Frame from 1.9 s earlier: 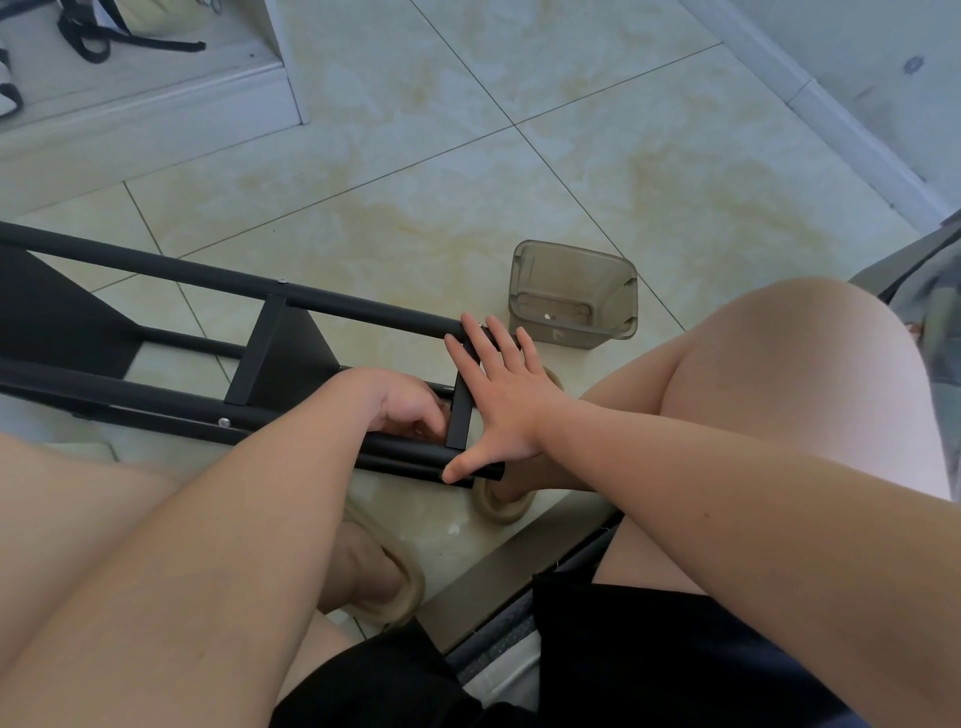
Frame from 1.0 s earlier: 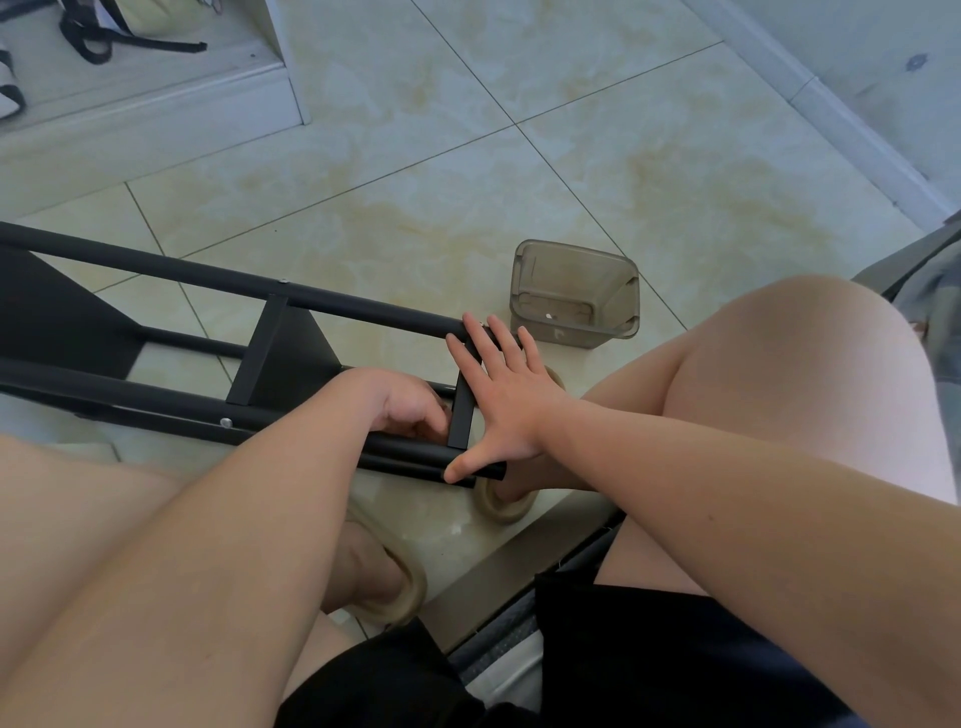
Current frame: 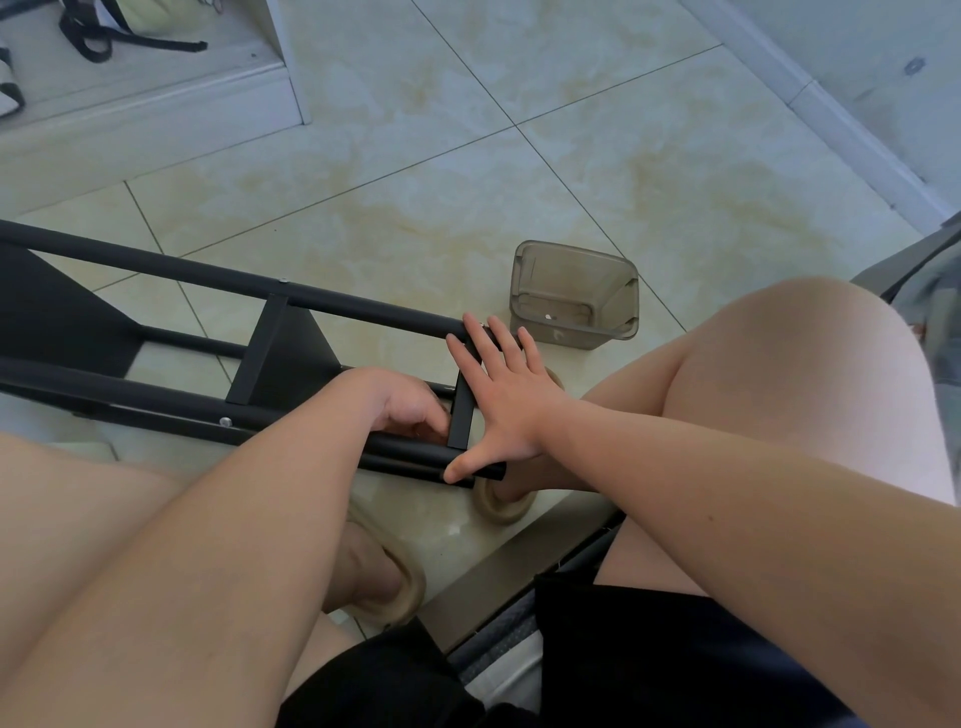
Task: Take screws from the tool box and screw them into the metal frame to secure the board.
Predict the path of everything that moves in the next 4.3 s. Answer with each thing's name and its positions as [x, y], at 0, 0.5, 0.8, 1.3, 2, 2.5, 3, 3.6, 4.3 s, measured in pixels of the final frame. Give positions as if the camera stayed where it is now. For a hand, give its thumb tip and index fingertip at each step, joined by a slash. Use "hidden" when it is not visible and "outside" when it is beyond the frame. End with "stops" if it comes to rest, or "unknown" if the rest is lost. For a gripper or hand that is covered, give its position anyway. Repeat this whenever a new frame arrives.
black metal shelf frame: [278, 360] [278, 360] [279, 360] [278, 361] [281, 359] [262, 290] [281, 305] [271, 268] [311, 304]
left hand: [447, 444]/[451, 449] [442, 446]/[461, 448] [450, 442]/[451, 452] [439, 443]/[462, 443] [435, 426]/[457, 424] [368, 294]/[358, 319] [308, 263]/[225, 163] [224, 247]/[211, 234] [214, 177]/[219, 162]
right hand: [440, 474]/[452, 332] [439, 474]/[453, 332] [440, 474]/[452, 332] [440, 475]/[453, 333] [442, 461]/[449, 322] [446, 321]/[423, 222] [435, 234]/[440, 204] [438, 196]/[443, 186] [389, 125]/[387, 105]

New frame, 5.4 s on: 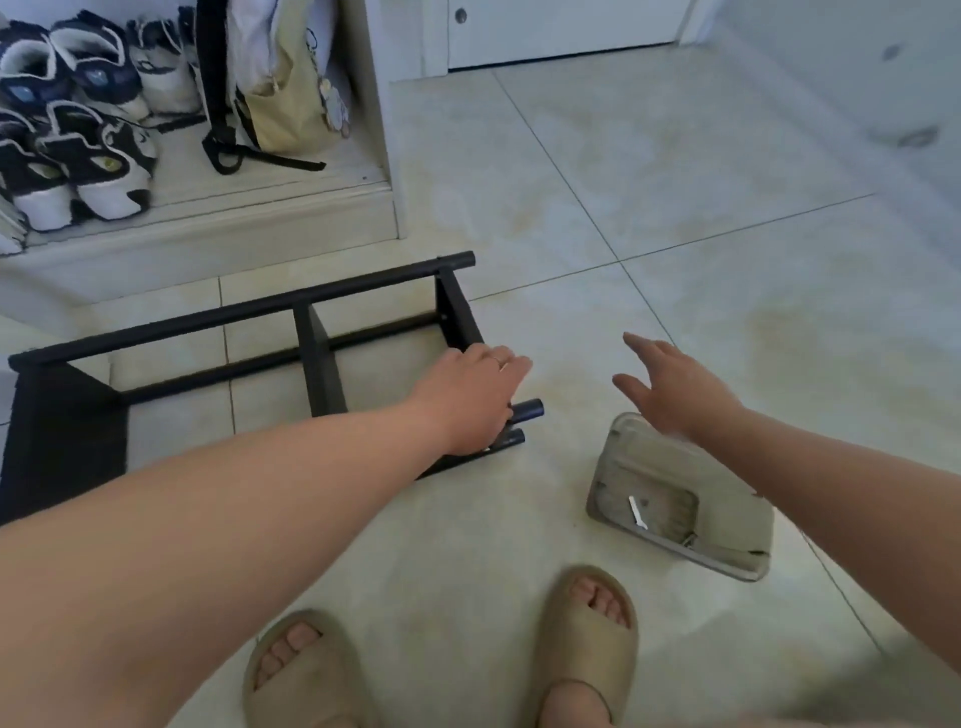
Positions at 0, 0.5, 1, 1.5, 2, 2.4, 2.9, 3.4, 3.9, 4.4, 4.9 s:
black metal shelf frame: [320, 372] [330, 390] stops
silver screw: hidden hidden hidden [701, 446] [552, 401] [509, 401] [515, 422] [515, 430] hidden hidden hidden
left hand: [513, 399]/[525, 356] [615, 527]/[622, 504] [624, 530]/[609, 521] [635, 483]/[636, 456] [473, 380]/[461, 376] [499, 385]/[499, 412] [511, 395]/[499, 422] [508, 394]/[498, 424] [508, 395]/[495, 424] stops
right hand: [618, 373]/[627, 335] [690, 510]/[677, 496] [703, 540]/[695, 551] [716, 450]/[708, 456] [565, 414]/[553, 411] [522, 414]/[516, 404] [528, 435]/[526, 430] [524, 444]/[521, 442] [514, 437]/[513, 437] [515, 437]/[520, 440] [515, 436]/[520, 443]

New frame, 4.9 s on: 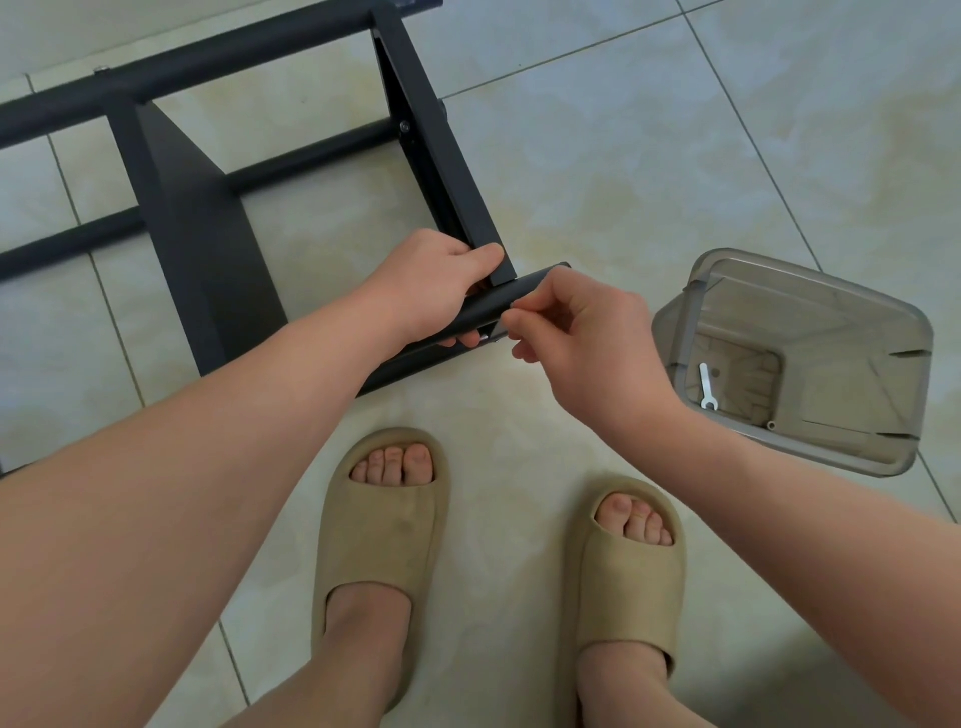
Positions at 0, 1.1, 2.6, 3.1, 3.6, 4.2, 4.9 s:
black metal shelf frame: [198, 248] [200, 243] [201, 244] [198, 246] [309, 330] stops
translucent plastic tool box: [800, 362] [800, 362] [800, 362] [800, 362] [800, 362] [807, 353] [814, 345]
small metal nut: [770, 425] [770, 425] [770, 425] [770, 425] [770, 425] [770, 425] [664, 355]
left hand: [499, 249]/[476, 293] [498, 247]/[478, 294] [500, 251]/[476, 294] [498, 250]/[475, 286] [532, 233]/[519, 207] [696, 381]/[685, 378] [697, 355]/[672, 343]
right hand: [518, 317]/[525, 329] [525, 322]/[523, 325] [517, 310]/[527, 319] [511, 303]/[524, 280] [572, 325]/[574, 281] [792, 399]/[767, 385] [757, 398]/[753, 390]

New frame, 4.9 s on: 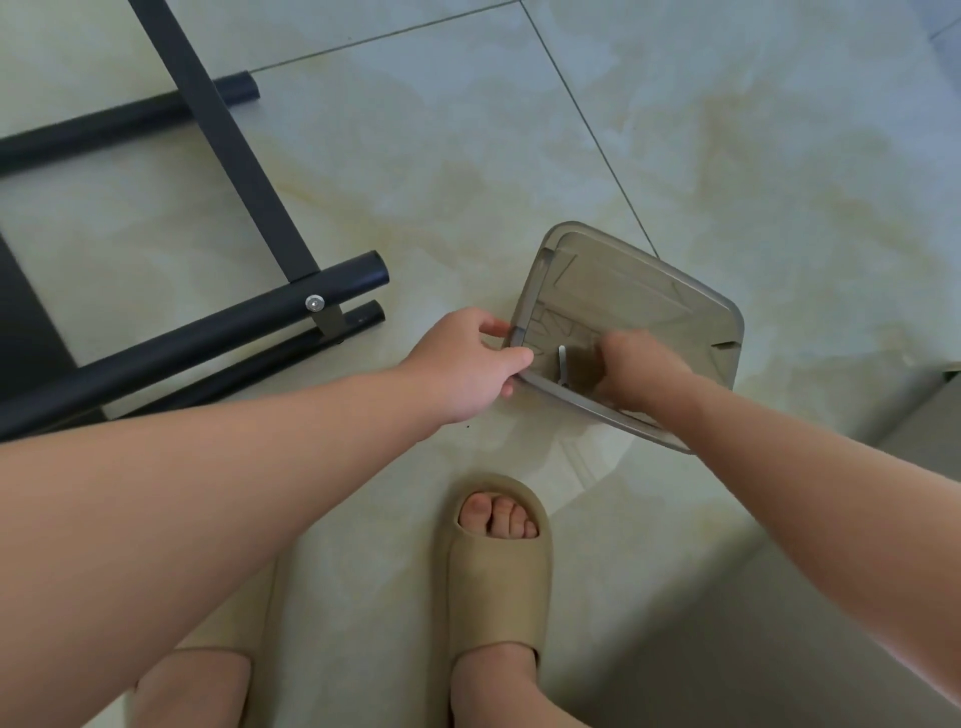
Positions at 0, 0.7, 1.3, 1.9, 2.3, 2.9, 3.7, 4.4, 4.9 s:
black metal shelf frame: [30, 353] [30, 353] outside outside outside outside outside outside outside
translucent plastic tool box: [626, 330] [586, 361] stops
silver screw: [314, 303] [326, 303] [337, 303] hidden hidden hidden hidden hidden hidden
small metal nut: [512, 347] [374, 272] hidden hidden hidden hidden hidden hidden hidden
left hand: [531, 346]/[511, 335] [340, 221]/[377, 242] [248, 261]/[282, 263] [282, 293]/[308, 311] [296, 283]/[313, 297] [317, 296]/[323, 302] [318, 295]/[335, 314] [315, 304]/[332, 316] [312, 301]/[334, 312]
right hand: [605, 381]/[602, 374] [390, 175]/[379, 170] [310, 332]/[278, 239] [302, 348]/[176, 141] [299, 354]/[168, 131] [301, 352]/[195, 145] [292, 351]/[199, 152] stops

